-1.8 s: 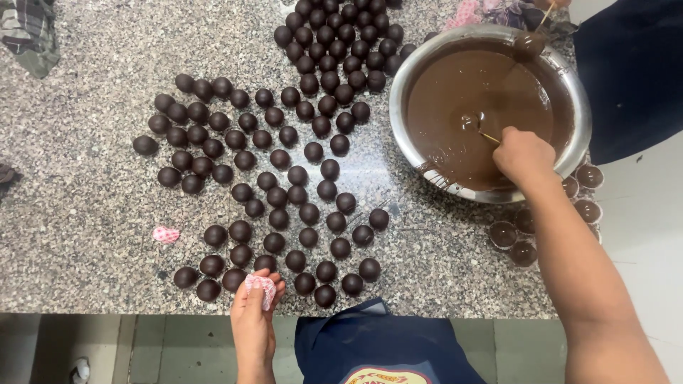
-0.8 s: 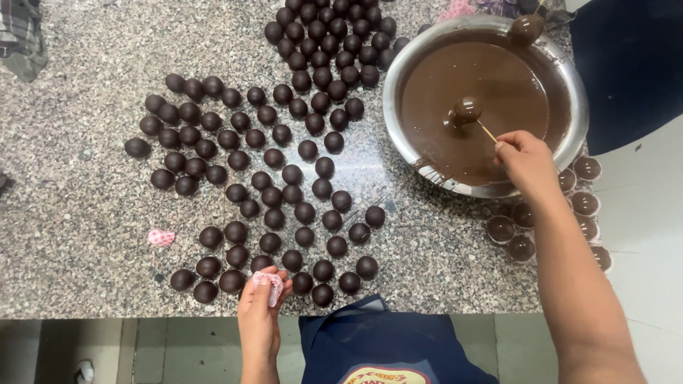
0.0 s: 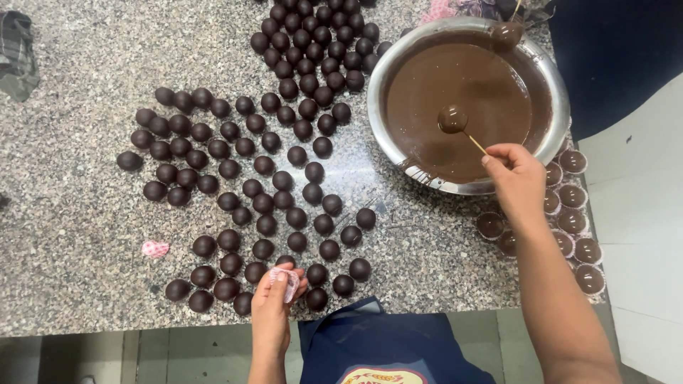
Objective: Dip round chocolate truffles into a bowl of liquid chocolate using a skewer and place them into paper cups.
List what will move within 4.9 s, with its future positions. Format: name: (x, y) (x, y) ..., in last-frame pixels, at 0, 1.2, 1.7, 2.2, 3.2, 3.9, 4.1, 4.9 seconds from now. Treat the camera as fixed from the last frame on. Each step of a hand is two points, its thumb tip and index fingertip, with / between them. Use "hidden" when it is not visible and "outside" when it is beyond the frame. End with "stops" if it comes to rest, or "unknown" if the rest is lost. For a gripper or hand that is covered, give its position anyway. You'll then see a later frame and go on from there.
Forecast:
thin dipping skewer: (477, 144) (465, 166) (462, 164) (460, 164) (447, 173) (444, 173) (445, 175) (384, 216)
round chocolate truffle: (452, 118) (444, 140) (441, 139) (439, 137) (423, 150) (423, 150) (422, 151) (354, 198)
pink patterned paper cup: (284, 284) (299, 281) (297, 290) (298, 289) (319, 272) (348, 213) (353, 206) (352, 203)
left hand: (280, 275)/(289, 265) (292, 274)/(302, 264) (291, 282)/(300, 272) (292, 282)/(302, 271) (314, 265)/(322, 252) (333, 201)/(350, 195) (335, 193)/(355, 191) (327, 184)/(353, 182)
right hand: (487, 157)/(489, 151) (474, 179)/(473, 174) (472, 176)/(470, 173) (469, 175)/(468, 173) (457, 185)/(457, 182) (456, 186)/(455, 183) (455, 187)/(455, 183) (397, 225)/(393, 224)

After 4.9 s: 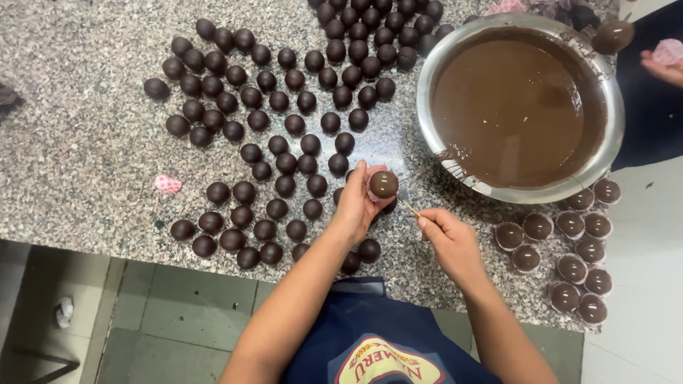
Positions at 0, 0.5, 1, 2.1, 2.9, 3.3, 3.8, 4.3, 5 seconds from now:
thin dipping skewer: (411, 209) (388, 212) (302, 219) (13, 189) outside outside outside outside outside
round chocolate truffle: (383, 185) (363, 192) (278, 205) (12, 186) outside outside outside outside outside
pink patterned paper cup: (379, 189) (364, 194) (279, 207) (14, 188) outside outside outside outside outside
left hand: (359, 164)/(384, 168) (335, 175)/(362, 177) (232, 200)/(264, 191) (0, 270)/(24, 255) outside outside outside outside outside
right hand: (422, 222)/(417, 219) (400, 225)/(398, 223) (315, 231)/(314, 233) (24, 190)/(31, 194) outside outside outside outside outside

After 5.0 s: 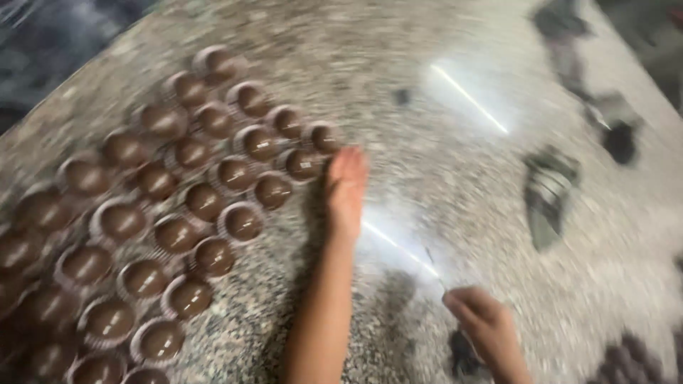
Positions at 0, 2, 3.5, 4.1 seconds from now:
thin dipping skewer: (438, 273) outside outside outside
left hand: (353, 180)/(346, 147) outside outside outside
right hand: (448, 302)/(448, 303) outside outside outside

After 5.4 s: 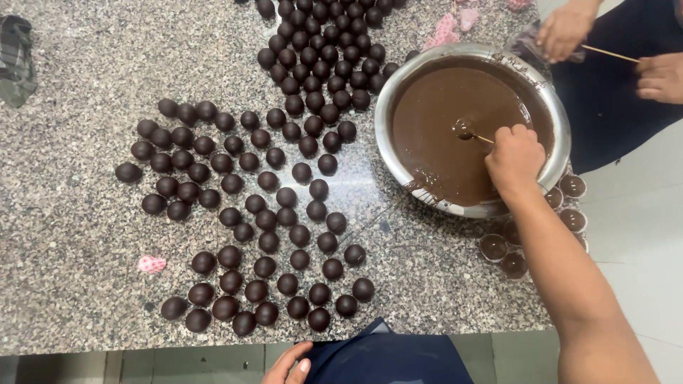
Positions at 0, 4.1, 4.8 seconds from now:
thin dipping skewer: (482, 139) (509, 169) (511, 188)
round chocolate truffle: (463, 129) (495, 150) (492, 161)
pink patterned paper cup: hidden (155, 243) (284, 253)
left hand: (306, 363)/(308, 346) (146, 242)/(138, 243) (282, 248)/(282, 246)
right hand: (500, 147)/(501, 143) (513, 191)/(510, 183) (515, 203)/(513, 197)

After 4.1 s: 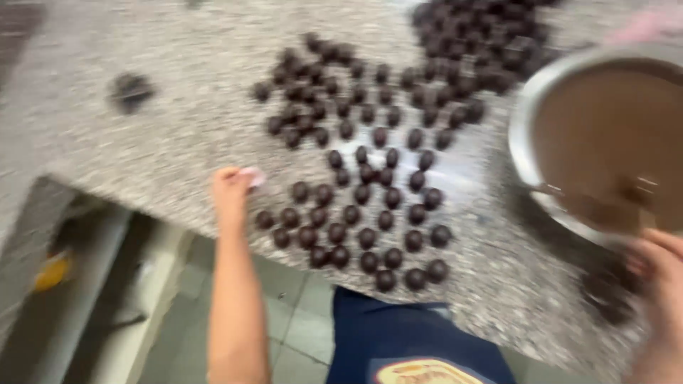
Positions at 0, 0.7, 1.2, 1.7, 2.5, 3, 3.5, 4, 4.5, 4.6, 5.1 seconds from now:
thin dipping skewer: (646, 219) (644, 241) (637, 241) (637, 241) (629, 238) (622, 237) (625, 238) (618, 239) (613, 242) (609, 241) (599, 242)
round chocolate truffle: (635, 192) (630, 203) (623, 205) (619, 206) (612, 207) (612, 204) (615, 205) (606, 206) (596, 209) (592, 209) (585, 211)
pink patterned paper cup: (252, 177) (363, 225) (399, 266) (410, 269) (414, 274) (413, 276) (424, 273) (437, 269) (434, 270) (434, 271) (440, 266)
left hand: (246, 174)/(239, 173) (363, 219)/(362, 217) (398, 271)/(408, 252) (413, 269)/(418, 260) (418, 272)/(425, 265) (415, 269)/(423, 261) (420, 270)/(432, 259) (440, 262)/(451, 254) (437, 262)/(448, 257) (438, 262)/(448, 257) (444, 261)/(454, 252)
right hand: (641, 244)/(639, 234) (643, 260)/(642, 251) (640, 258)/(640, 253) (642, 257)/(647, 252) (634, 257)/(640, 252) (626, 254)/(622, 250) (628, 255)/(624, 251) (621, 256)/(618, 252) (616, 258)/(614, 254) (613, 259)/(612, 255) (603, 260)/(604, 256)

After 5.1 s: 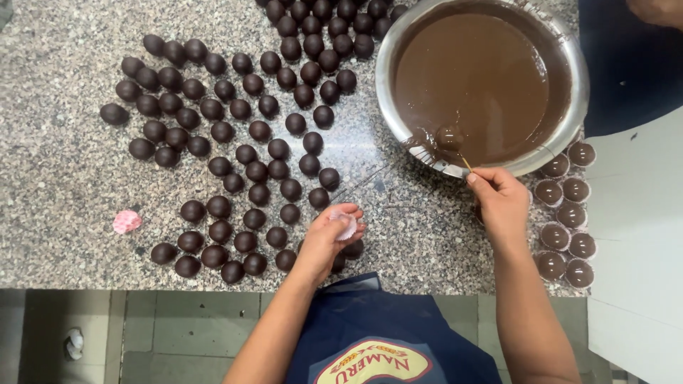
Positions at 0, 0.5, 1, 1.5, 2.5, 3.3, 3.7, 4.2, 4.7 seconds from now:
thin dipping skewer: (465, 162) (452, 169) (389, 207) (384, 210) (386, 210) (331, 216) (200, 246) (48, 322) outside
round chocolate truffle: (449, 138) (435, 146) (365, 191) (361, 192) (357, 200) (303, 212) (182, 248) (37, 331) outside
pink patterned paper cup: (344, 225) (352, 206) (354, 198) (358, 202) (354, 201) (304, 213) (189, 246) (45, 328) outside
left hand: (345, 219)/(355, 208) (349, 215)/(355, 190) (351, 207)/(360, 182) (354, 208)/(360, 181) (342, 209)/(349, 179) (282, 216)/(291, 198) (177, 257)/(178, 235) (38, 344)/(35, 321) outside
right hand: (471, 177)/(472, 174) (459, 183)/(460, 179) (403, 221)/(399, 218) (397, 222)/(394, 220) (396, 219)/(396, 214) (343, 222)/(344, 214) (212, 248)/(212, 241) (52, 320)/(53, 312) outside

